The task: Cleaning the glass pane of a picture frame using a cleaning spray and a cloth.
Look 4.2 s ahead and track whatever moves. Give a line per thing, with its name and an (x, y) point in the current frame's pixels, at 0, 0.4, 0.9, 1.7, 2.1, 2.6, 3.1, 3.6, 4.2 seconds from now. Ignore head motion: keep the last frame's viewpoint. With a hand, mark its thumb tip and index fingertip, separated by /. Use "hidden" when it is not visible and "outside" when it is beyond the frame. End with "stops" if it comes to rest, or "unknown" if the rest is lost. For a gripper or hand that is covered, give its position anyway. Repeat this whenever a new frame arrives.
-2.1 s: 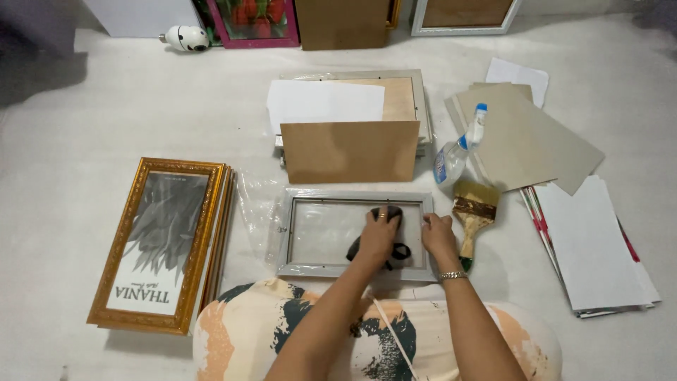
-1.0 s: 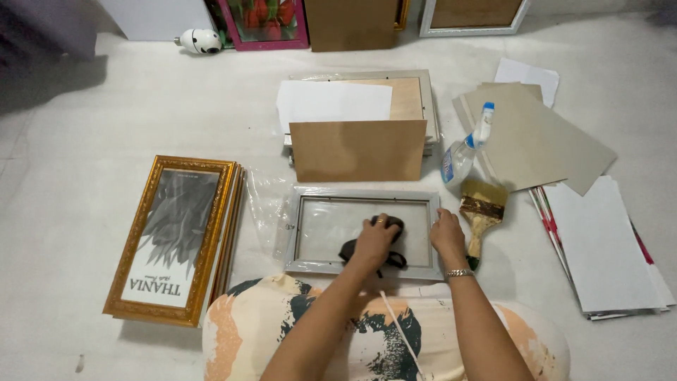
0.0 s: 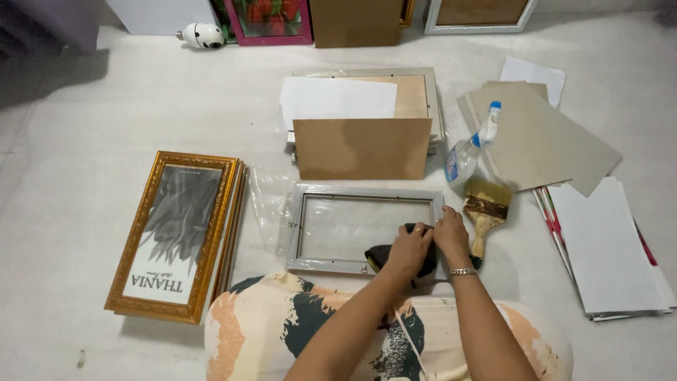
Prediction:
black cloth with strap: (402, 252) (304, 247) (367, 247) (309, 251) (313, 224) (334, 249) (343, 218) (366, 224) (383, 243)
left hand: (417, 248)/(429, 236) (317, 243)/(329, 232) (380, 246)/(393, 244) (323, 246)/(332, 242) (319, 222)/(329, 206) (340, 253)/(352, 244) (354, 219)/(363, 200) (380, 223)/(392, 211) (394, 251)/(410, 239)
right hand: (441, 222)/(444, 209) (440, 222)/(442, 210) (439, 221)/(441, 210) (439, 222)/(439, 210) (437, 223)/(437, 211) stops

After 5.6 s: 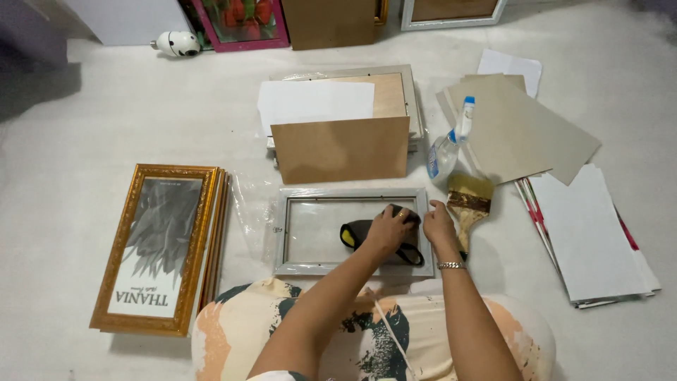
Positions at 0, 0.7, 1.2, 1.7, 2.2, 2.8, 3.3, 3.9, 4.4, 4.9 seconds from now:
black cloth with strap: (381, 233) (324, 242) (361, 232) (323, 234) (362, 238) (302, 248) (383, 249) (302, 242) (386, 238) (297, 234)
left hand: (404, 231)/(409, 225) (333, 246)/(347, 232) (380, 227)/(385, 212) (334, 231)/(345, 213) (377, 226)/(380, 214) (306, 247)/(317, 226) (395, 257)/(410, 246) (316, 238)/(323, 230) (400, 238)/(413, 226) (312, 239)/(310, 214)

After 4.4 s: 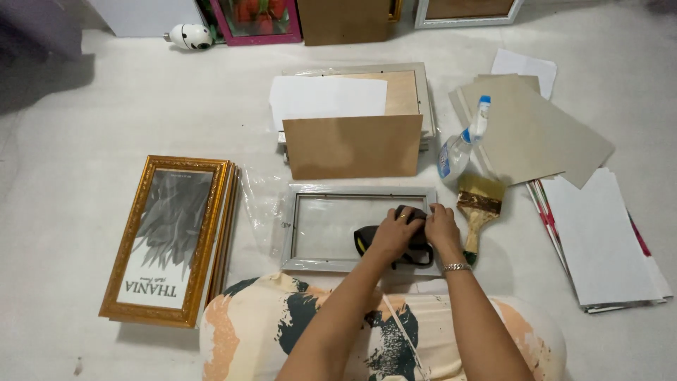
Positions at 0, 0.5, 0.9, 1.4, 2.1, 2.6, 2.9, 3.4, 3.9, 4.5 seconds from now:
black cloth with strap: (392, 235) (304, 228) (393, 228) (344, 226) (307, 250) (328, 241) (335, 233) (361, 246) (374, 218) (390, 227)
left hand: (407, 236)/(420, 223) (319, 233)/(318, 208) (409, 218)/(416, 207) (359, 218)/(368, 208) (316, 251)/(325, 230) (332, 249)/(348, 232) (344, 236)/(359, 224) (372, 255)/(385, 241) (392, 221)/(403, 205) (409, 221)/(421, 210)

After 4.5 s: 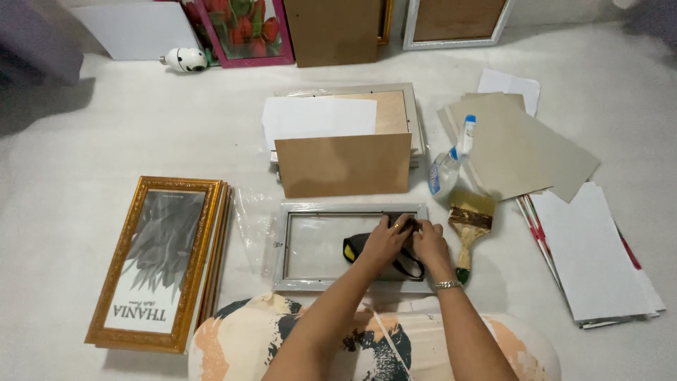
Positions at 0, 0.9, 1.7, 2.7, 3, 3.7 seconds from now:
black cloth with strap: (381, 246) (385, 273) (300, 264) (354, 261) (306, 266) (376, 254)
left hand: (399, 238)/(411, 228) (403, 282)/(414, 269) (319, 256)/(310, 239) (290, 261)/(281, 253) (274, 265)/(268, 248) (279, 266)/(270, 255)
right hand: (417, 234)/(419, 224) (428, 233)/(429, 223) (401, 243)/(399, 231) (345, 248)/(343, 229) (294, 261)/(281, 249) (368, 238)/(370, 222)

